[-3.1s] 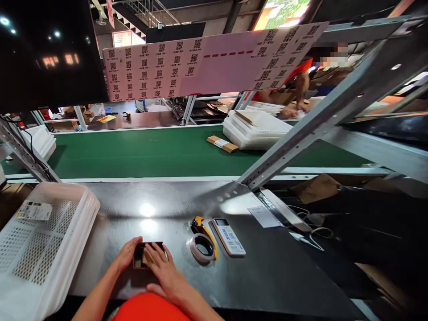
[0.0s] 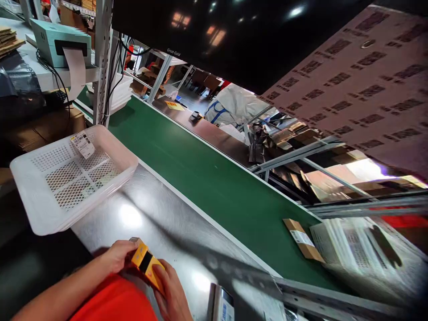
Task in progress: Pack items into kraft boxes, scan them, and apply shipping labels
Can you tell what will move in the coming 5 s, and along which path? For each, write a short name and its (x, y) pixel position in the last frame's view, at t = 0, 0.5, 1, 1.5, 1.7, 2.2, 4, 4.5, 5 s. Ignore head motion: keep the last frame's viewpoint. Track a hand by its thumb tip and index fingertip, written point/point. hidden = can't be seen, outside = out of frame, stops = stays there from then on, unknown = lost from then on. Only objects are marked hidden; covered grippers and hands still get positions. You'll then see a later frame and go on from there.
small kraft box: hidden hidden hidden (135, 267) (137, 265) (162, 282) (212, 287) stops
yellow tape dispenser with tape roll: (150, 267) (148, 264) (146, 259) (149, 265) (152, 267) (180, 289) hidden hidden hidden
white shipping label: (83, 144) (83, 144) (83, 144) (83, 144) (83, 144) (83, 144) (83, 144) (89, 147) (153, 242)
left hand: (142, 242)/(139, 249) (131, 232)/(132, 237) unknown
right hand: (160, 287)/(153, 267) (160, 292)/(150, 264) (157, 282)/(144, 259) (155, 279)/(143, 257) (155, 281)/(145, 259) (171, 294)/(159, 271) unknown

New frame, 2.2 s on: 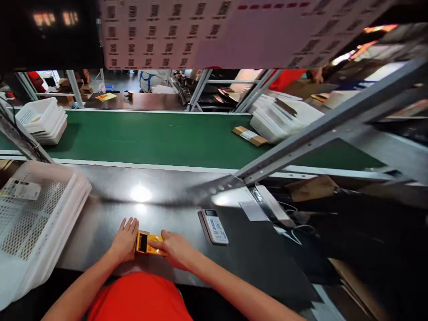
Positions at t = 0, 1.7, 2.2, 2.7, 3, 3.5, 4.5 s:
small kraft box: (140, 250) (138, 228) stops
yellow tape dispenser with tape roll: (151, 243) hidden hidden (234, 295) stops
white shipping label: (22, 190) (22, 190) (31, 190) (111, 227) (123, 252) (127, 249) (122, 255)
left hand: (136, 253)/(139, 223) (126, 225)/(110, 201) (24, 189)/(20, 184) (106, 219)/(107, 221) (120, 230)/(123, 231) (124, 227)/(125, 230) (123, 232)/(122, 239)

